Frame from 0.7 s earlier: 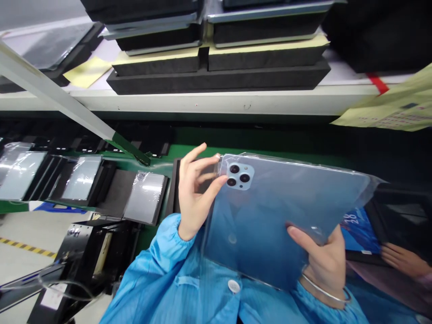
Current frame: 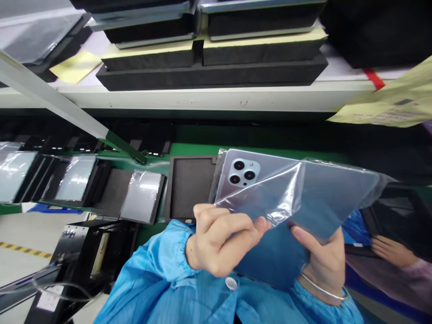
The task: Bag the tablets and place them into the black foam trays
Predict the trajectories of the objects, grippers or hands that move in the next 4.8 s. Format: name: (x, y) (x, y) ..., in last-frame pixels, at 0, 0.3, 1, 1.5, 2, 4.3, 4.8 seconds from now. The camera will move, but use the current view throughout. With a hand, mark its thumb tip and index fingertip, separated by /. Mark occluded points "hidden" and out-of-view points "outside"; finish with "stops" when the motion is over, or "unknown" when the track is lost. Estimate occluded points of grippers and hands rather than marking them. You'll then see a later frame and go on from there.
blue tablet in clear bag: (287, 216) (285, 213) (262, 255) (263, 264) (266, 268) (218, 278) (227, 275)
bagged tablet with white labels: (217, 176) (219, 176) (259, 231) (260, 233) (262, 234) (228, 254) (230, 252)
left hand: (258, 219)/(260, 227) (257, 220)/(258, 209) unknown
right hand: (285, 222)/(303, 208) (286, 222)/(304, 213) (283, 229)/(278, 224) (281, 231)/(281, 229) (281, 232)/(284, 228) unknown

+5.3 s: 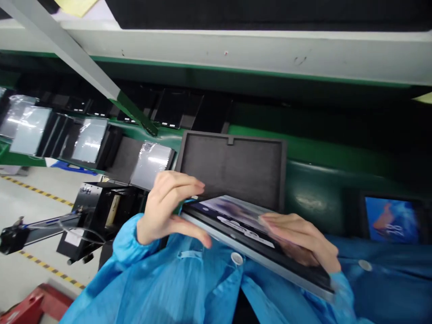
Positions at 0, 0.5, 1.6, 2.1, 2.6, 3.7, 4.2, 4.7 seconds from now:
blue tablet in clear bag: (253, 257) (266, 266) (295, 271) (308, 274) (312, 148) (336, 133) (299, 152) (294, 153)
bagged tablet with white labels: (250, 232) (262, 236) (287, 232) (299, 230) (248, 171) (250, 163) (239, 179) (241, 183)
left hand: (227, 237)/(216, 200) (206, 226)/(219, 214) unknown

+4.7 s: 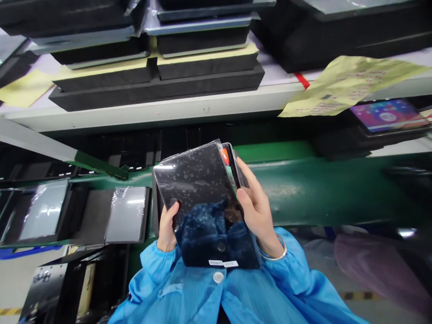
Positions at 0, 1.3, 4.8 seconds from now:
blue tablet in clear bag: (231, 171) (222, 186) hidden
bagged tablet with white labels: (204, 207) (183, 196) hidden
black foam tray: (157, 202) (157, 202) (154, 163)
left hand: (177, 200)/(176, 192) (178, 189)/(168, 178) (138, 171)/(137, 176)
right hand: (235, 187)/(237, 160) (229, 166)/(230, 158) unknown

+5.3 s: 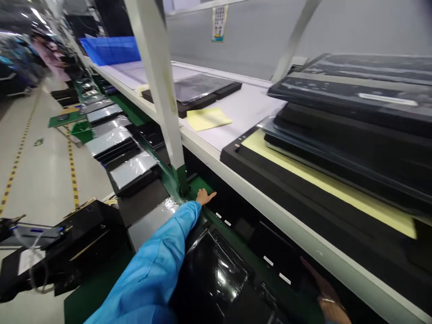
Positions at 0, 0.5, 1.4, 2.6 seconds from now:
black foam tray: (245, 237) (271, 261) hidden hidden
gray tablet in clear bag: (213, 274) (213, 274) (215, 305) hidden

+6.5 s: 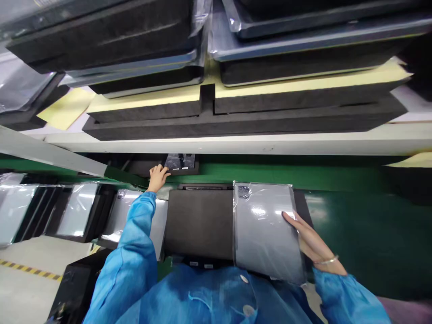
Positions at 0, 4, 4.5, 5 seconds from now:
gray tablet in clear bag: (267, 229) (291, 252) (327, 280) (321, 280)
black foam tray: (162, 166) (198, 170) (209, 171) (220, 220)
gray tablet in clear bag: (180, 162) (180, 162) (234, 160) (247, 217)
left hand: (170, 174)/(168, 172) (188, 178)/(189, 172) (189, 187)/(188, 188) (211, 261)/(213, 247)
right hand: (279, 216)/(278, 209) (313, 241)/(311, 239) (358, 272)/(356, 269) unknown

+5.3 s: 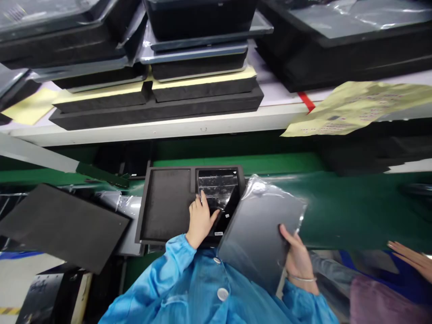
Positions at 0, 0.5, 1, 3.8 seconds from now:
gray tablet in clear bag: (262, 234) (275, 241) (300, 233) (233, 284)
gray tablet in clear bag: (219, 198) (231, 205) (259, 209) (231, 251)
left hand: (215, 205)/(202, 190) (225, 194)/(226, 191) (253, 197)/(230, 174) (178, 259)/(189, 238)
right hand: (279, 224)/(282, 222) (295, 229)/(295, 229) (295, 209)/(297, 204) (255, 266)/(232, 248)

